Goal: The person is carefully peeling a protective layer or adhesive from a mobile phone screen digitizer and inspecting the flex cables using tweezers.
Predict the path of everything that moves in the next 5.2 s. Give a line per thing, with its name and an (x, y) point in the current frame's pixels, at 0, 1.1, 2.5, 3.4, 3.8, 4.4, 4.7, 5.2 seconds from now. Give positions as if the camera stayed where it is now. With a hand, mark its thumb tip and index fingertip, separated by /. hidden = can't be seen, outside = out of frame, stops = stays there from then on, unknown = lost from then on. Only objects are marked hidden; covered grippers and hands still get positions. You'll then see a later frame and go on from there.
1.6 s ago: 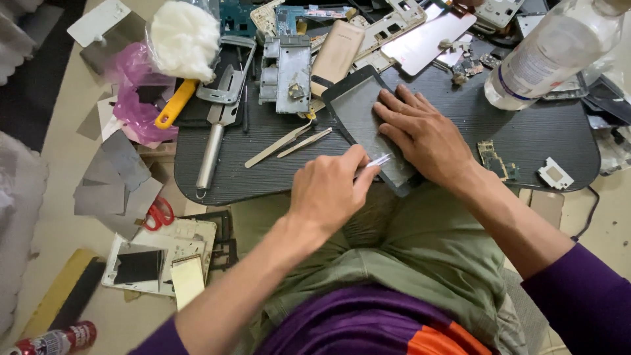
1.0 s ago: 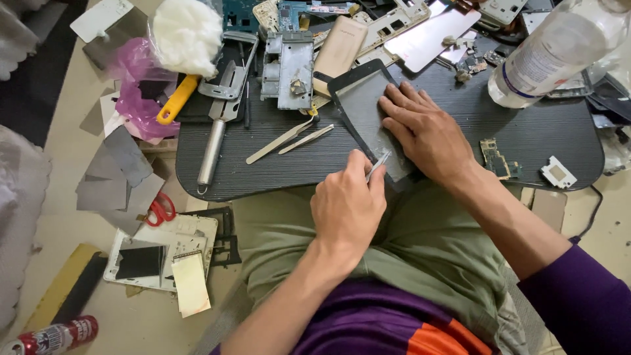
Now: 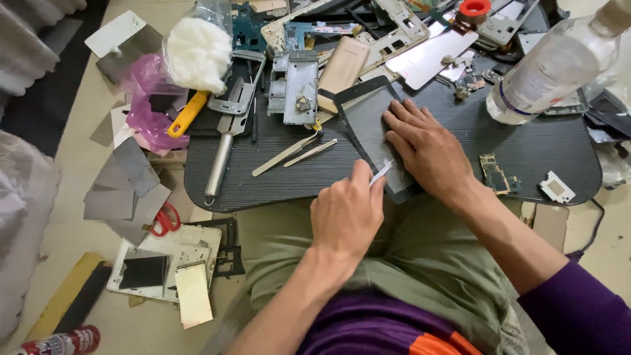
black-framed glass digitizer: (383, 136) (387, 130) (390, 130) (391, 132) (395, 129) (395, 127) (394, 123) (396, 130)
thin metal blade tool: (380, 174) (375, 163) (372, 157) (372, 156) (376, 155) hidden hidden hidden
left hand: (381, 184)/(366, 185) (374, 170)/(359, 176) (373, 162)/(356, 171) (372, 164)/(355, 172) (371, 159)/(355, 169) (379, 149)/(365, 148) (379, 148)/(364, 147) (369, 157)/(353, 174)
right hand: (387, 135)/(379, 108) (392, 130)/(396, 107) (391, 130)/(397, 108) (394, 130)/(399, 109) (384, 151)/(393, 144) (383, 158)/(393, 146) (384, 159)/(393, 146) (383, 153)/(392, 147)

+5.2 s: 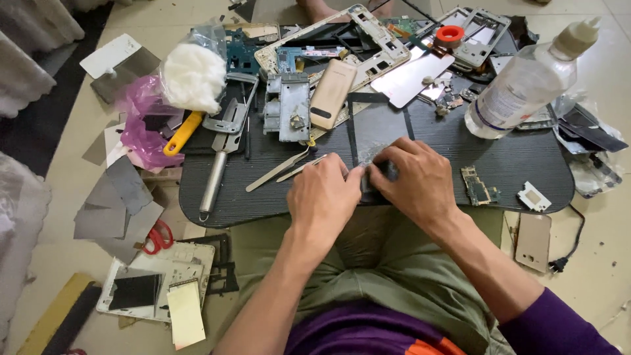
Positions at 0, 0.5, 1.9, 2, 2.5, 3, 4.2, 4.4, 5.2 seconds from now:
left hand: (357, 169)/(343, 186) (352, 174)/(339, 190) (351, 178)/(337, 191) (349, 177)/(336, 191) (351, 177)/(337, 190) (344, 180)/(334, 194) (352, 156)/(349, 172) (343, 154)/(348, 167) (368, 152)/(370, 161)
right hand: (370, 166)/(378, 160) (370, 165)/(378, 163) (379, 160)/(384, 164) (381, 158)/(385, 163) (385, 147)/(388, 149) (306, 114)/(307, 112) (369, 191)/(403, 148) (369, 190)/(405, 148) (370, 180)/(412, 145)

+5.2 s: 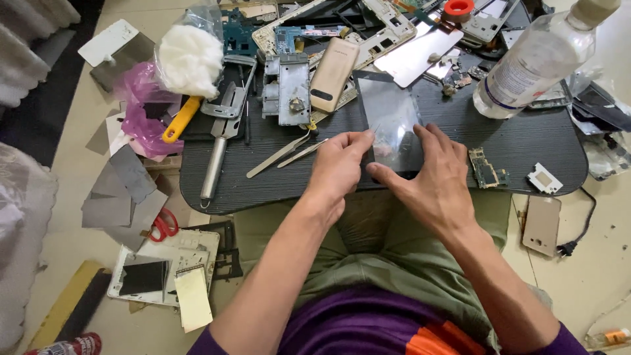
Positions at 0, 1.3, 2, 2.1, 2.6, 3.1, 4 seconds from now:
black-framed glass digitizer: (391, 125) (381, 125) (382, 126) (382, 125) (380, 127) stops
left hand: (369, 136)/(372, 146) (370, 163)/(360, 170) (370, 162)/(362, 175) (373, 162)/(362, 172) (372, 169)/(361, 171) (367, 176)/(358, 176) (365, 166)/(357, 169)
right hand: (372, 166)/(417, 128) (374, 166)/(398, 130) (378, 164)/(395, 132) (378, 166)/(395, 133) (374, 177)/(395, 135) (386, 141)/(383, 115) (386, 140)/(381, 113)

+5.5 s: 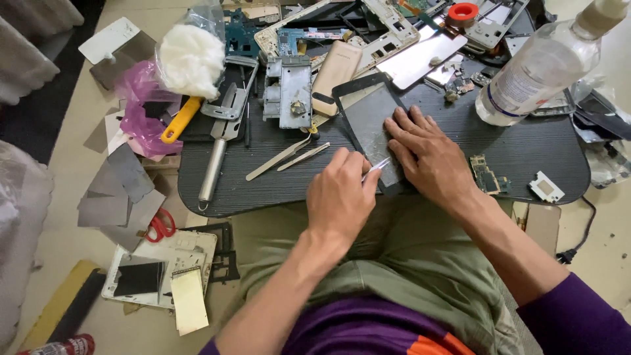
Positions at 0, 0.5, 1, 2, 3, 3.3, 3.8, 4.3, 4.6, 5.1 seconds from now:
thin metal blade tool: (377, 168) (377, 166) (373, 168) (389, 165) (392, 163) (394, 163) (397, 162) (401, 160) (400, 162) (392, 165)
left hand: (377, 174)/(366, 176) (376, 173)/(366, 175) (372, 174)/(360, 174) (376, 173)/(374, 169) (392, 169)/(376, 167) (393, 166)/(379, 164) (393, 168)/(381, 162) (397, 165)/(383, 166) (398, 171)/(382, 171) (391, 170)/(375, 173)
right hand: (393, 143)/(383, 118) (392, 141)/(385, 116) (390, 141)/(384, 115) (404, 183)/(425, 136) (408, 181)/(418, 137) stops

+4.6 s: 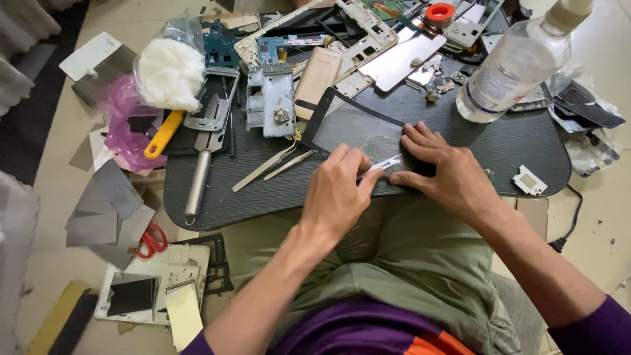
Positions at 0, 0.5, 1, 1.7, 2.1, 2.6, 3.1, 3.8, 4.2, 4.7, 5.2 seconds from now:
left hand: (381, 173)/(366, 174) (374, 173)/(359, 177) (376, 170)/(363, 172) (378, 167)/(365, 164) (380, 160)/(374, 160) (387, 176)/(389, 173) (380, 181)/(372, 179) (374, 173)/(366, 169) (373, 175)/(368, 170) (375, 174)/(367, 169) (382, 176)/(391, 171)
right hand: (392, 179)/(400, 136) (392, 179)/(401, 135) (391, 182)/(398, 136) (391, 181)/(399, 135) (392, 180)/(400, 136) (396, 177)/(401, 134) (392, 172)/(405, 150) (395, 167)/(402, 159) (397, 164)/(399, 158) (397, 165)/(400, 158) (394, 168)/(404, 156)

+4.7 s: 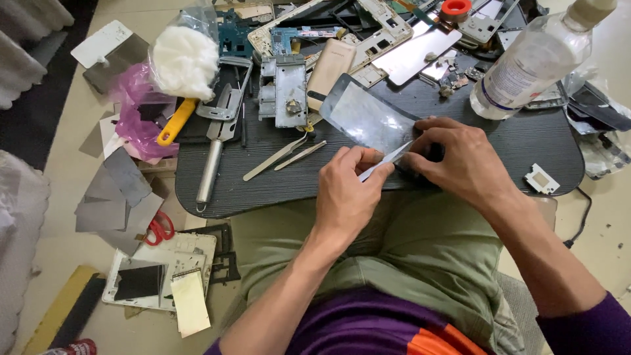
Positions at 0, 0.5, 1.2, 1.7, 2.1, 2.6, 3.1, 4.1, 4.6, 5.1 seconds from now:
black-framed glass digitizer: (377, 124) (376, 125) (377, 131) (379, 137) (378, 139) (380, 142) (380, 142) (398, 147) (380, 148) (395, 124)
thin metal blade tool: (385, 161) (392, 164) (401, 169) (356, 174) (374, 166) (375, 164) (375, 163) (378, 164) (380, 165) (373, 163)
left hand: (387, 168)/(379, 163) (395, 170)/(404, 165) (393, 179)/(395, 171) (377, 172)/(369, 166) (373, 172)/(368, 167) (373, 172)/(368, 166) (371, 170)/(365, 163) (369, 173)/(363, 170) (368, 181)/(376, 190) (393, 161)/(389, 173)
right hand: (409, 159)/(412, 153) (406, 162)/(416, 151) (414, 164)/(411, 156) (415, 163)/(411, 156) (417, 160)/(410, 156) (419, 153)/(415, 152) (426, 152)/(427, 154) (305, 93)/(298, 82) (414, 205)/(423, 131) (402, 179)/(440, 122)

